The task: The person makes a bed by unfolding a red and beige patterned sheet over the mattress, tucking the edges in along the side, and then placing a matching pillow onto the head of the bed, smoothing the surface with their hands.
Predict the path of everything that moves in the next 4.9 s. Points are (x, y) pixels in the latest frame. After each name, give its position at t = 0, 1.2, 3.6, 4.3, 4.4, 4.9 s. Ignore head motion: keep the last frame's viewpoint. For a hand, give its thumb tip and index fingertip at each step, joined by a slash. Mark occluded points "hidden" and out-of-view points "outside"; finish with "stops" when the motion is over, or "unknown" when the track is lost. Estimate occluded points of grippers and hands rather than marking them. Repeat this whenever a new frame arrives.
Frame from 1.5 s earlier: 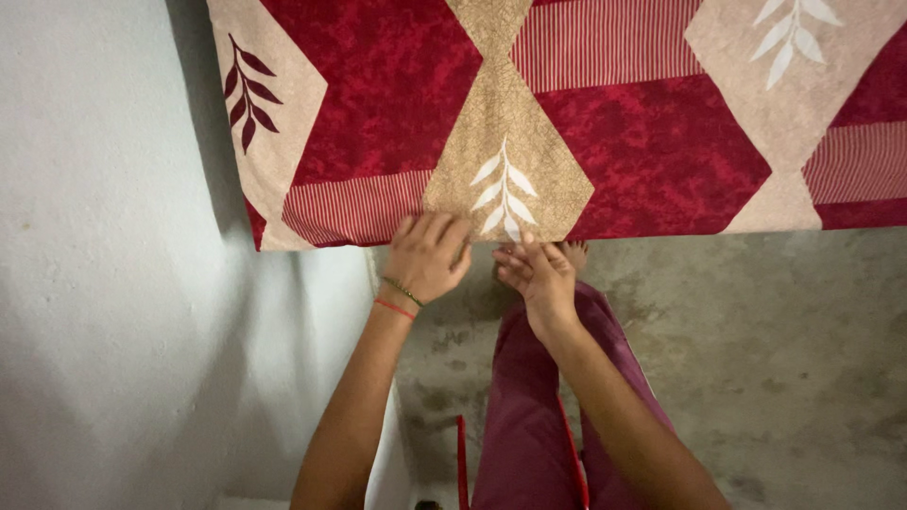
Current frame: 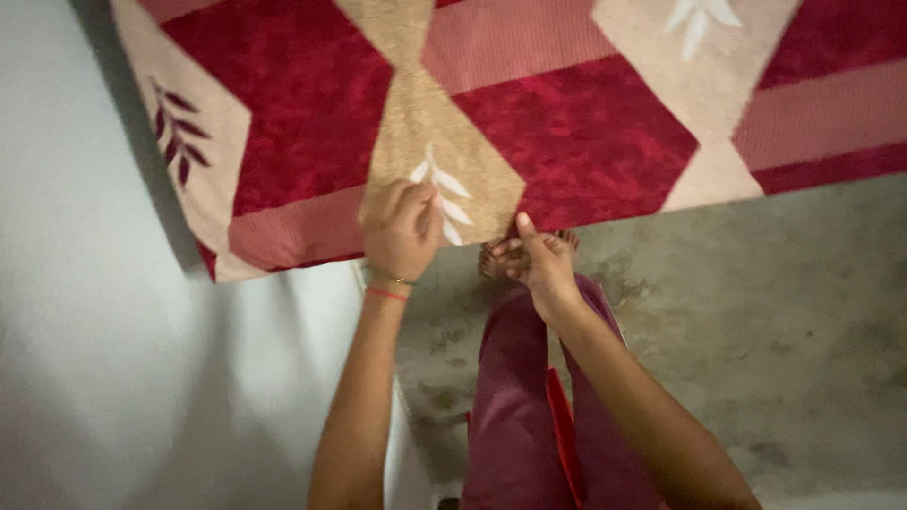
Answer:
red and beige patterned bedsheet: (496, 113) (606, 80) outside outside outside outside
left hand: (436, 199)/(432, 192) (765, 104)/(758, 75) outside outside outside outside
right hand: (523, 220)/(512, 248) (779, 101)/(780, 124) unknown

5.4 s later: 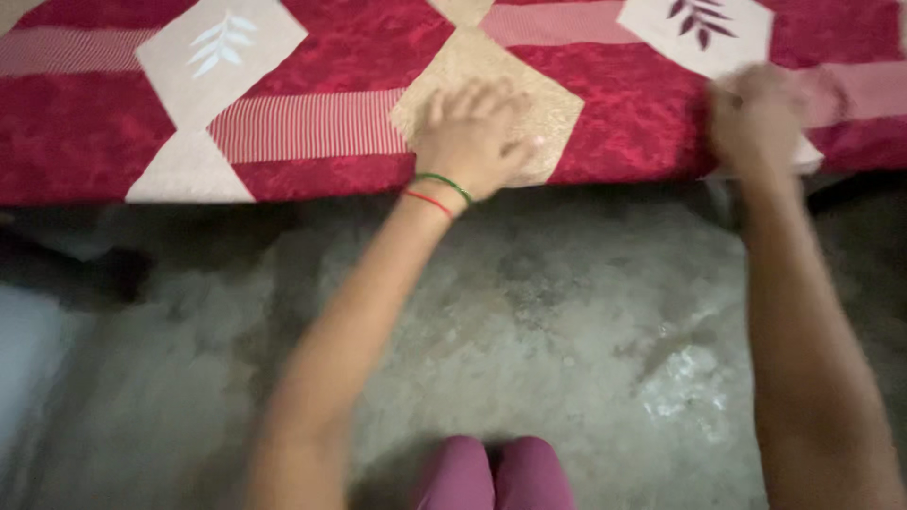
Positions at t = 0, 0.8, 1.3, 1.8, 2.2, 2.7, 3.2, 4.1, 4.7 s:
red and beige patterned bedsheet: (461, 78) (501, 63) (508, 64) (458, 57) (453, 59) (482, 43) (549, 43) (559, 67) (499, 51)
left hand: (525, 142)/(514, 96) (550, 135)/(542, 91) (623, 114)/(617, 85) (576, 91)/(563, 64) (578, 95)/(558, 79) (594, 84)/(575, 87) (659, 145)/(649, 100) (688, 195)/(672, 156) (605, 192)/(595, 155)
right hand: (714, 93)/(737, 94) (752, 92)/(769, 76) (711, 97)/(709, 87) (660, 92)/(667, 63) (661, 86)/(665, 62) (713, 82)/(706, 68) (662, 118)/(657, 87) (678, 91)/(693, 60) (723, 164)/(739, 129)

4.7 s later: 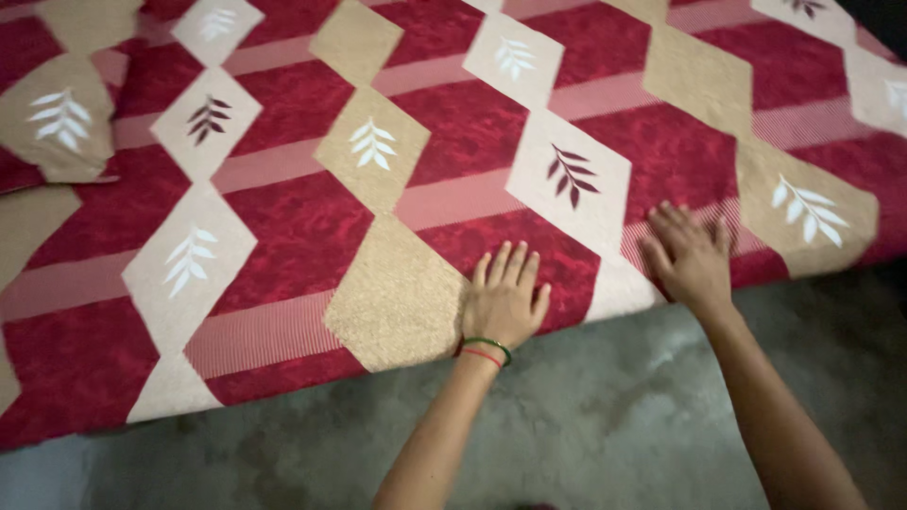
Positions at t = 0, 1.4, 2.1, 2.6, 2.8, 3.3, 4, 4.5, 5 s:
red and beige patterned bedsheet: (439, 170) (551, 178) (548, 193) (609, 186) (614, 186) (530, 187) (538, 160) (539, 177) (579, 169)
left hand: (547, 285)/(534, 252) (648, 328)/(645, 271) (668, 320)/(654, 261) (731, 241)/(725, 210) (719, 244)/(718, 210) (639, 235)/(640, 199) (641, 233)/(639, 193) (652, 226)/(645, 187) (699, 218)/(684, 181)
right hand: (642, 242)/(650, 210) (780, 212)/(801, 184) (791, 206)/(792, 178) (740, 235)/(740, 203) (762, 223)/(763, 192) (762, 185)/(771, 161) (744, 192)/(761, 166) (746, 174)/(757, 147) (721, 198)/(713, 168)

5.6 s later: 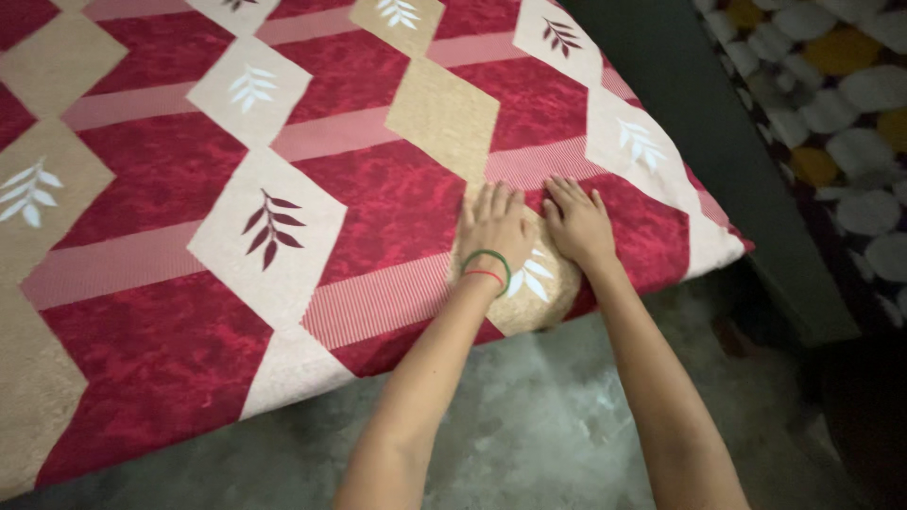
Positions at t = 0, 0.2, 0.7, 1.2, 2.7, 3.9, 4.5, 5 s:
red and beige patterned bedsheet: (326, 191) (336, 190) (327, 201) (341, 177) (249, 227) (165, 251) (110, 253) (99, 240)
left hand: (527, 219)/(516, 185) (542, 201)/(529, 157) (555, 195)/(547, 161) (588, 215)/(584, 187) (431, 236)/(428, 204) (176, 338)/(169, 307) (71, 359)/(44, 327) (36, 334)/(12, 306)
right hand: (546, 205)/(548, 181) (549, 201)/(548, 175) (628, 176)/(636, 158) (604, 189)/(613, 173) (435, 220)/(436, 200) (209, 328)/(193, 295) (96, 362)/(82, 324) (52, 353)/(49, 304)

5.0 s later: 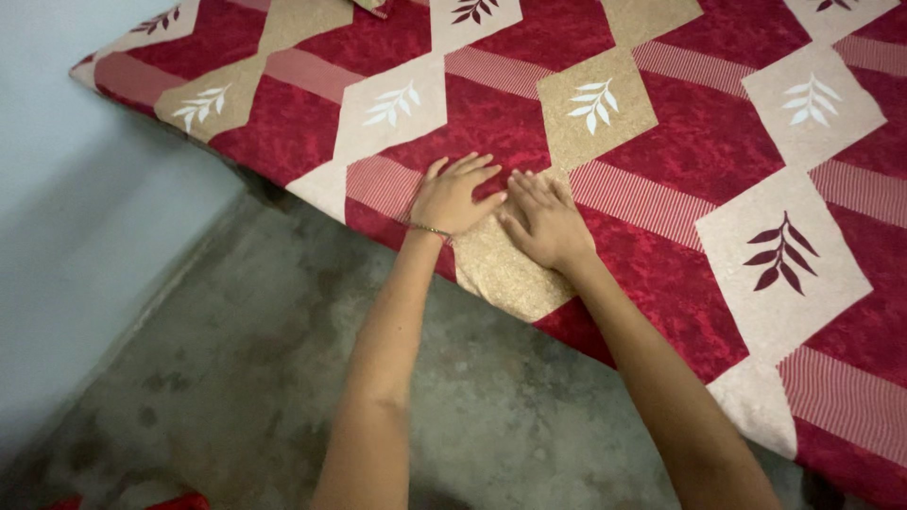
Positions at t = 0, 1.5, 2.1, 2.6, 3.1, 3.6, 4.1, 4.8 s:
red and beige patterned bedsheet: (581, 156) (542, 198) (553, 166) (524, 149) (450, 137) (458, 126) (461, 114) (428, 114)
left hand: (503, 196)/(497, 166) (443, 194)/(453, 210) (421, 152)/(435, 147) (444, 160)/(449, 160) (374, 159)/(386, 138) (374, 138)/(385, 114) (313, 113)/(309, 84) (292, 104)/(292, 81)
right hand: (502, 215)/(513, 178) (453, 229)/(466, 194) (443, 215)/(451, 188) (465, 195)/(482, 169) (431, 185)/(455, 161) (390, 139)/(405, 113) (327, 122)/(351, 89) (309, 106)/(320, 80)

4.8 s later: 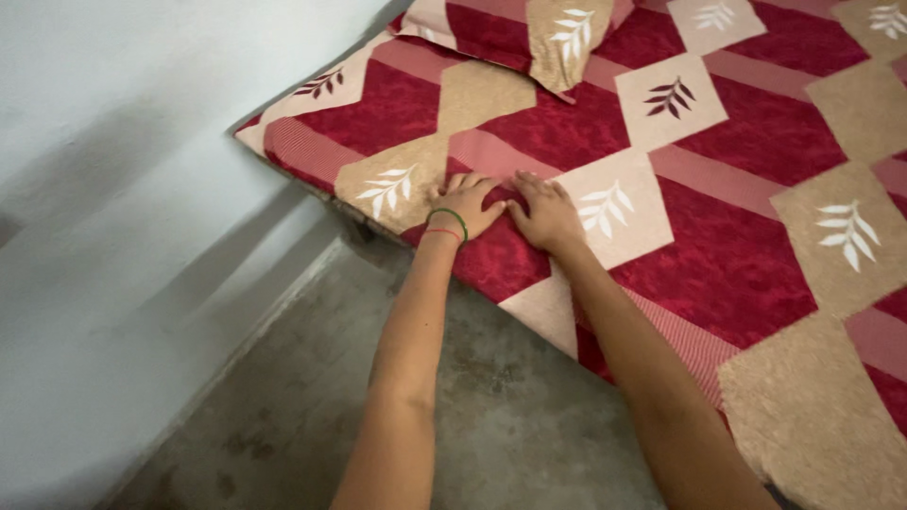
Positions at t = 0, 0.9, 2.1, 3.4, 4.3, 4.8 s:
red and beige patterned bedsheet: (652, 213) (603, 182) (504, 163) (484, 147) (452, 138) (451, 137)
left hand: (501, 206)/(493, 180) (457, 187)/(453, 168) (426, 166)/(414, 132) (364, 139)/(347, 122) (335, 144)/(324, 129) (257, 138)/(244, 133)
right hand: (511, 204)/(516, 176) (470, 177)/(477, 155) (420, 137)/(415, 98) (389, 162)/(385, 134) (341, 149)/(330, 132) (321, 154)/(319, 138)

